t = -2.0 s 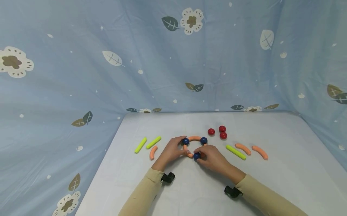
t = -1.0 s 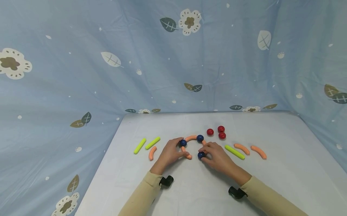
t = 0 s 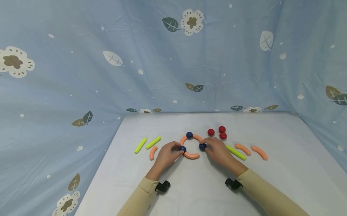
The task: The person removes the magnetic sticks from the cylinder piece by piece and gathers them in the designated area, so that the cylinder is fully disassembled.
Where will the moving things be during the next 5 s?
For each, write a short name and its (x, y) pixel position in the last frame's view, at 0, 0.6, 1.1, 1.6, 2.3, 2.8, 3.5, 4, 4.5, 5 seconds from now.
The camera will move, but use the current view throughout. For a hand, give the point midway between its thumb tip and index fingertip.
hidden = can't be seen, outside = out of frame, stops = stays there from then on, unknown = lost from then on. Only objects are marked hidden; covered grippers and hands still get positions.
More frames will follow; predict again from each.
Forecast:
curved orange magnetic stick: (192, 157) (193, 156) (193, 157) (192, 157) (192, 158) (193, 161) (212, 161) (228, 160) stops
right hand: (202, 148) (202, 146) (197, 151) (192, 158) (189, 159) (190, 161) (210, 162) (225, 161) (228, 161) (224, 158)

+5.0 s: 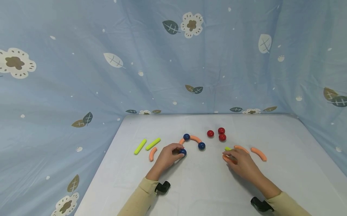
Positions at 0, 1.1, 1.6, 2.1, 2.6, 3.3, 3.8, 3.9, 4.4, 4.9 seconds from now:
blue magnetic ball: (183, 152) (184, 155) (189, 159) (190, 159) (190, 159) (190, 160) (191, 160) (191, 160) (196, 162) (205, 149)
blue magnetic ball: (187, 137) (185, 139) (181, 143) stops
curved orange magnetic stick: (182, 142) (180, 144) (179, 149) (181, 156) stops
curved orange magnetic stick: (196, 139) (194, 139) (189, 140) stops
left hand: (183, 153) (184, 156) (188, 160) (183, 154) (178, 146) (180, 147) stops
right hand: (224, 159) (203, 148) (199, 143) (198, 144) (192, 153) (188, 162) (189, 162) (189, 163) (194, 164) (203, 151)

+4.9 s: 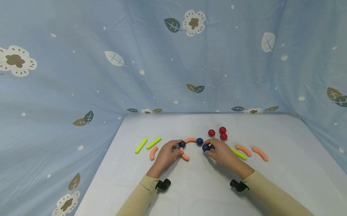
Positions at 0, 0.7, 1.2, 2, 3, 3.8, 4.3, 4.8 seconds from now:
blue magnetic ball: (206, 148) (203, 129) stops
right hand: (204, 150) (201, 131) (200, 130) (200, 130) (201, 136) (193, 153) (184, 156) (181, 156)

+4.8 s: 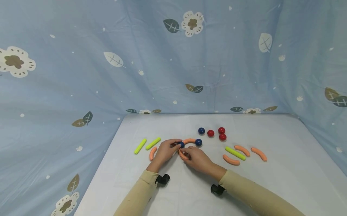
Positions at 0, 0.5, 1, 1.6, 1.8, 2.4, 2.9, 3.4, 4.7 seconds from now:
curved orange magnetic stick: (183, 156) (183, 157) (188, 160) (206, 158) (215, 156) (242, 157) (253, 163) stops
right hand: (181, 157) (181, 157) (187, 160) (207, 161) (217, 159) (244, 162) (258, 167) (258, 169) (251, 161)

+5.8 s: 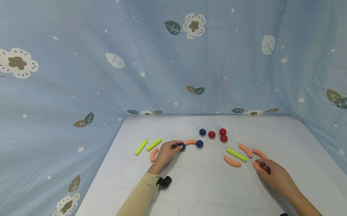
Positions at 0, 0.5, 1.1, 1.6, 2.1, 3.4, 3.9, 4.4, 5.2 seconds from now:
blue magnetic ball: (182, 146) (182, 146) (182, 151) (182, 155) (180, 152) (180, 154) stops
blue magnetic ball: (200, 144) (200, 144) (199, 145) (199, 150) (199, 150) (199, 149) (199, 149) (202, 147) (206, 140)
left hand: (181, 146) (182, 145) (182, 151) (182, 155) (186, 151) (185, 154) stops
right hand: (257, 168) (252, 164) (228, 160) (216, 159) (204, 154) (197, 151) (197, 151) (199, 149) (204, 141)

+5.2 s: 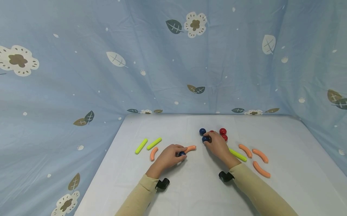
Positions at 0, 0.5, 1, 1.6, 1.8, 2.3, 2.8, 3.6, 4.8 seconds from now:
curved orange magnetic stick: (191, 148) (191, 148) (190, 148) (191, 148) (190, 149) (191, 149) (190, 149) (192, 154) (201, 154)
right hand: (204, 140) (204, 140) (204, 140) (205, 142) (204, 144) (198, 148) (189, 150) (189, 155) (199, 155)

